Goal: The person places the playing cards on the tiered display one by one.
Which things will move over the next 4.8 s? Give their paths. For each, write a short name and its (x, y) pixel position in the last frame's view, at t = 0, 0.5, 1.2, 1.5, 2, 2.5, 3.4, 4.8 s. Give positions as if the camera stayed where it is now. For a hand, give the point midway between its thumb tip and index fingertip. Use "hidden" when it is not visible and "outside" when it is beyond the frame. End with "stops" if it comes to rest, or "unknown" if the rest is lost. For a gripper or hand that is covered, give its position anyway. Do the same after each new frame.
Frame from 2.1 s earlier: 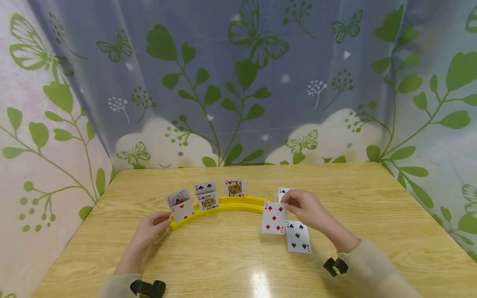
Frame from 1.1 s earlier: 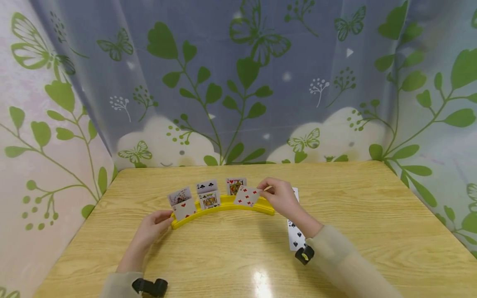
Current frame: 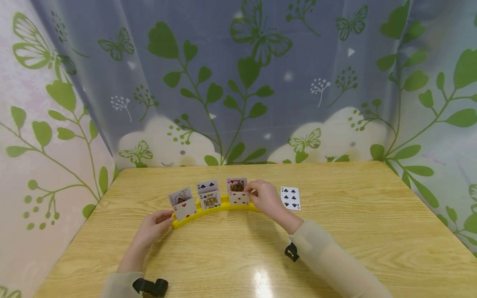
right hand: (247, 191) (245, 191) (248, 189) (257, 193) (278, 199) (289, 207) (300, 224) (301, 231)

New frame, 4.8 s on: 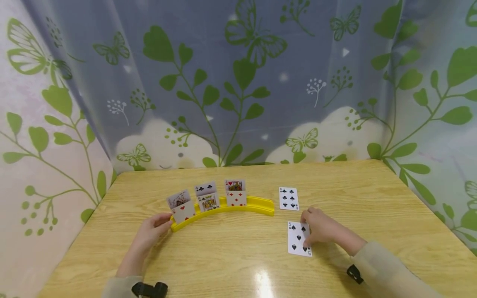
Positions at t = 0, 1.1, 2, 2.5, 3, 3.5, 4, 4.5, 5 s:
five of spades playing card: (300, 238) (297, 236) (285, 221) (272, 203) (265, 190) (260, 190) stops
right hand: (300, 231) (298, 222) (290, 204) (282, 193) (275, 182) (269, 184) stops

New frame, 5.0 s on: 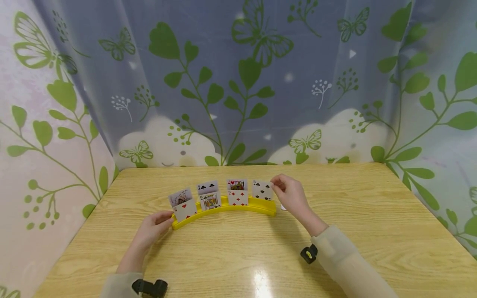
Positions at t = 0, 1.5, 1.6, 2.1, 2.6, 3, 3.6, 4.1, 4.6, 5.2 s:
right hand: (269, 182) (288, 188) (289, 189) (290, 191) (290, 196) (291, 198) (293, 196) (297, 192) (297, 190) (296, 196)

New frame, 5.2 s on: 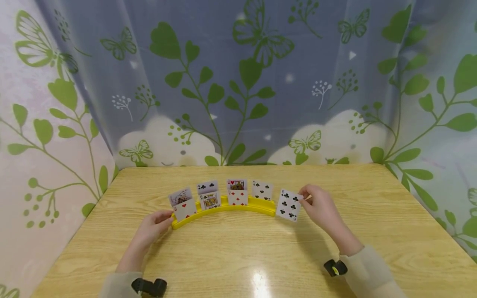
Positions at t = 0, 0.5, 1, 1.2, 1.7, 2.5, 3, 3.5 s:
six of clubs playing card: (288, 205) (272, 203) (263, 202) stops
right hand: (296, 196) (280, 196) (269, 197) stops

